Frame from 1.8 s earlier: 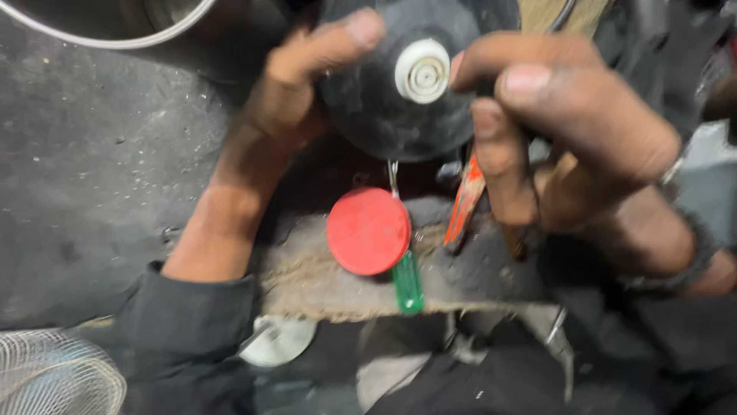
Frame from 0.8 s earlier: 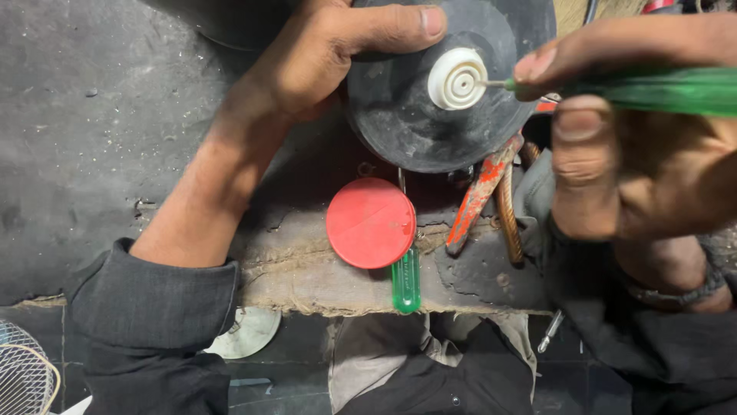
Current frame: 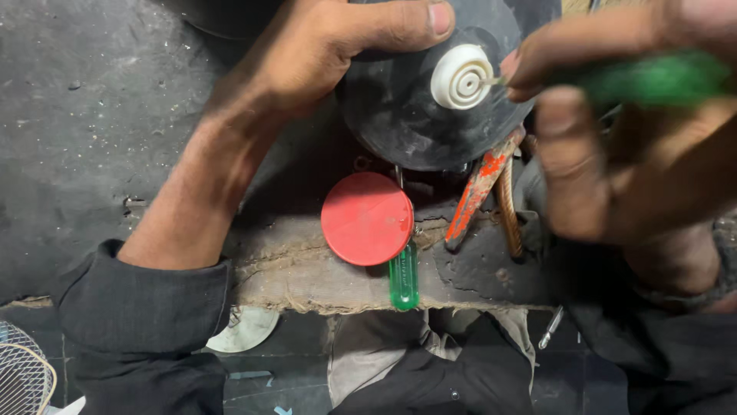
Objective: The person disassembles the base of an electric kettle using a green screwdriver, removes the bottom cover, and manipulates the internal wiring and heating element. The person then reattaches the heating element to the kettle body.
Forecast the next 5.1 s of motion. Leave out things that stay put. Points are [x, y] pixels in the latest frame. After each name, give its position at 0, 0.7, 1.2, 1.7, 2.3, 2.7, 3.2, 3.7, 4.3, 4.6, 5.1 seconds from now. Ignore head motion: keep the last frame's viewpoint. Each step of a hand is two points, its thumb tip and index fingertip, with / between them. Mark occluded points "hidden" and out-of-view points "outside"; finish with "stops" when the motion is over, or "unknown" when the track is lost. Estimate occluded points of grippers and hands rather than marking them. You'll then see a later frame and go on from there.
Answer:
round black kettle power base with white connector: [449, 67] [456, 67] [458, 72] [455, 73] [456, 68] [456, 69] [455, 73] [458, 73] [457, 82] stops
green tester screwdriver: [616, 81] [661, 110] hidden hidden hidden hidden hidden hidden hidden [626, 56] [630, 89]
left hand: [425, 21]/[440, 24] [435, 27]/outside [442, 30]/[456, 0] [429, 35]/[442, 33] [443, 33]/outside [446, 33]/outside [438, 40]/outside [449, 38]/outside [456, 37]/[466, 30] [450, 40]/[452, 35] [455, 44]/[466, 13]
right hand: [571, 92]/[570, 54] [565, 138]/[583, 73] unknown

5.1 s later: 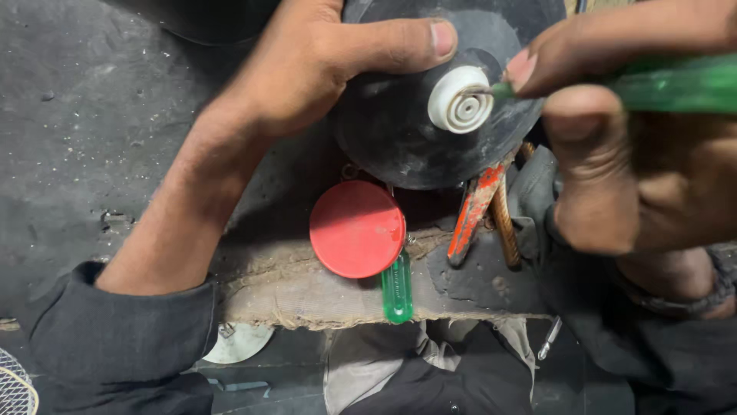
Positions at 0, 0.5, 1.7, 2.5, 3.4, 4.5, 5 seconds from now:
round black kettle power base with white connector: [447, 84] [450, 83] [443, 88] [446, 89] [445, 102] [442, 88] [445, 91]
green tester screwdriver: [628, 89] [614, 125] [623, 44] [615, 90] [629, 32] [628, 70] [635, 111]
left hand: [441, 45]/[452, 13] [437, 38]/[445, 25] [432, 43]/[439, 32] [436, 42]/[444, 26] [434, 68]/[442, 44] [435, 39]/[449, 5] [438, 46]/outside
right hand: [574, 138]/[561, 93] [576, 186]/[559, 130] [603, 127]/[556, 99] [594, 163]/[549, 120] [616, 73]/[552, 102] [669, 104]/[585, 90] [592, 133]/[575, 74]

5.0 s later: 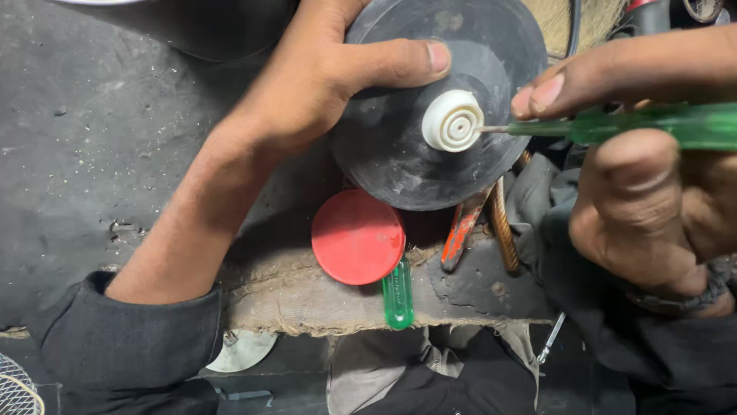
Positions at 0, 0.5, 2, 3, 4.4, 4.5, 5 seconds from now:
round black kettle power base with white connector: [440, 106] [437, 108] [442, 67] [451, 76] [436, 66] [438, 67] [440, 58]
green tester screwdriver: [616, 127] [611, 149] [663, 74] [630, 176] [587, 125] [615, 106] [679, 54]
left hand: [433, 65]/[445, 16] [430, 62]/[443, 19] outside [435, 33]/[421, 31] [427, 16]/[418, 8] [426, 15]/[421, 11] [396, 10]/[397, 19]
right hand: [577, 148]/[561, 91] [540, 165]/[543, 100] outside/[712, 56] [543, 208]/[582, 125] [503, 166]/[561, 129] [506, 145]/[578, 97] [610, 90]/[698, 50]

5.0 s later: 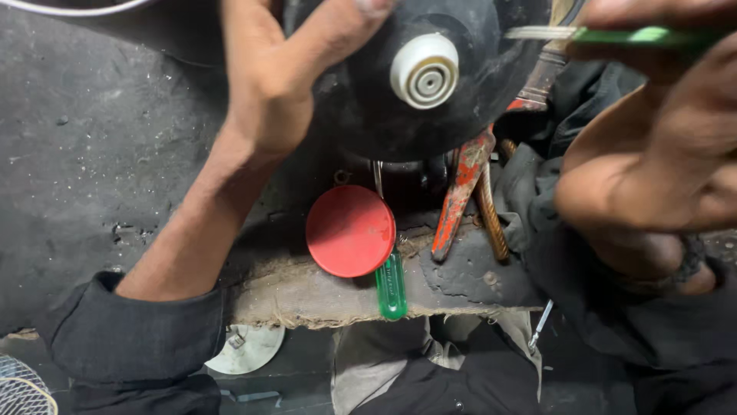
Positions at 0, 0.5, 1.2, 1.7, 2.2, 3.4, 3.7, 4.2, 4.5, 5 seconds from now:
round black kettle power base with white connector: [412, 52] [416, 88] [397, 174] [389, 175] [391, 177] [360, 126] [355, 129] [367, 142] [370, 145] [375, 149]
green tester screwdriver: [639, 37] [547, 45] [462, 53] [504, 29] [615, 6] [573, 100] [544, 166] [524, 202] [508, 196] [507, 218]
left hand: [367, 7]/[370, 16] [353, 50]/[394, 6] [400, 127]/[420, 109] [398, 115]/[408, 111] [404, 114]/[405, 122] [368, 69]/[384, 77] [372, 71]/[388, 76] [393, 84]/[400, 88] [393, 86]/[400, 94] [395, 88]/[405, 96]
right hand: [578, 75]/[655, 32] outside [471, 68]/[470, 35] [483, 44]/[496, 1] outside [565, 119]/[552, 88] [507, 179]/[507, 172] [493, 225]/[477, 185] [467, 209]/[458, 172] [489, 215]/[447, 183]

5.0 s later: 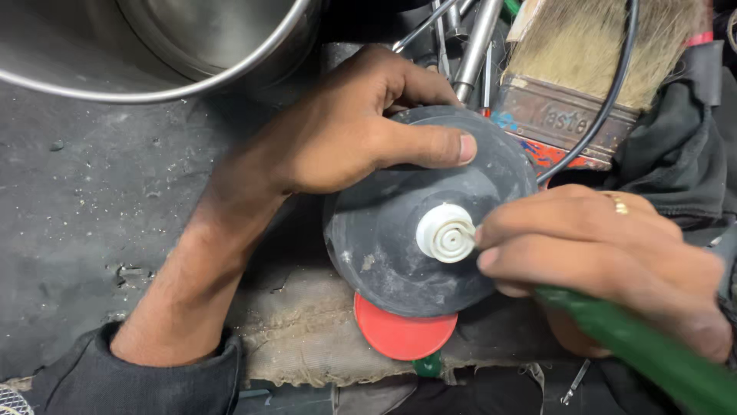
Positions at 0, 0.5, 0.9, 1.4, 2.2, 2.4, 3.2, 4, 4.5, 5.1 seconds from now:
round black kettle power base with white connector: [431, 212] [431, 213] [434, 214] [435, 215] [435, 216] [433, 213] [447, 227] [454, 204] [499, 155] [499, 165]
green tester screwdriver: [593, 317] [594, 293] [575, 301] [541, 293] [590, 276] [572, 281] [535, 160] [695, 130] [725, 136] outside
left hand: [466, 153]/[466, 152] [468, 154]/[469, 152] [467, 155]/[470, 146] [463, 152]/[468, 145] [471, 153]/[474, 147] [473, 153]/[473, 146] [486, 167]/[483, 159] [489, 148]/[490, 131] [451, 42]/[459, 51] [554, 129]/[525, 6]
right hand: [562, 300]/[522, 268] [530, 270]/[473, 218] [500, 247]/[490, 234] [503, 246]/[492, 234] [509, 240]/[492, 234] [497, 244]/[475, 225] [502, 224]/[491, 214] [651, 169]/[626, 149] [667, 132]/[685, 120] [634, 125]/[679, 118]

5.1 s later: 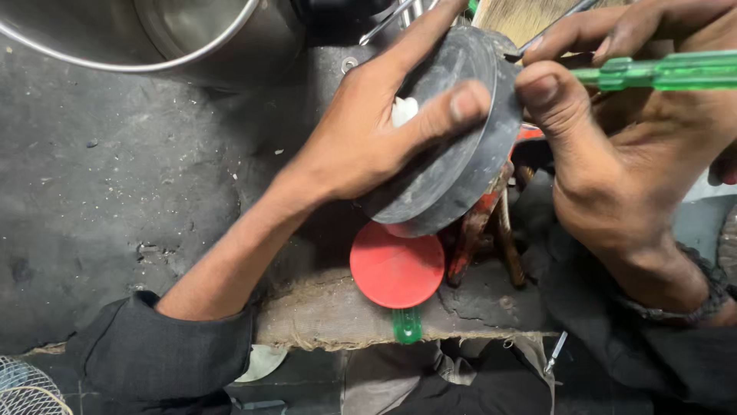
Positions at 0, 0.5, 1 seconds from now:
round black kettle power base with white connector: [443, 129] [356, 89] [342, 85]
green tester screwdriver: [639, 74] [565, 104] [563, 95]
left hand: [464, 84]/outside [381, 62]/[430, 42] [359, 48]/[424, 46]
right hand: [549, 85]/[588, 77] [487, 116]/[506, 83] [525, 69]/[553, 55]

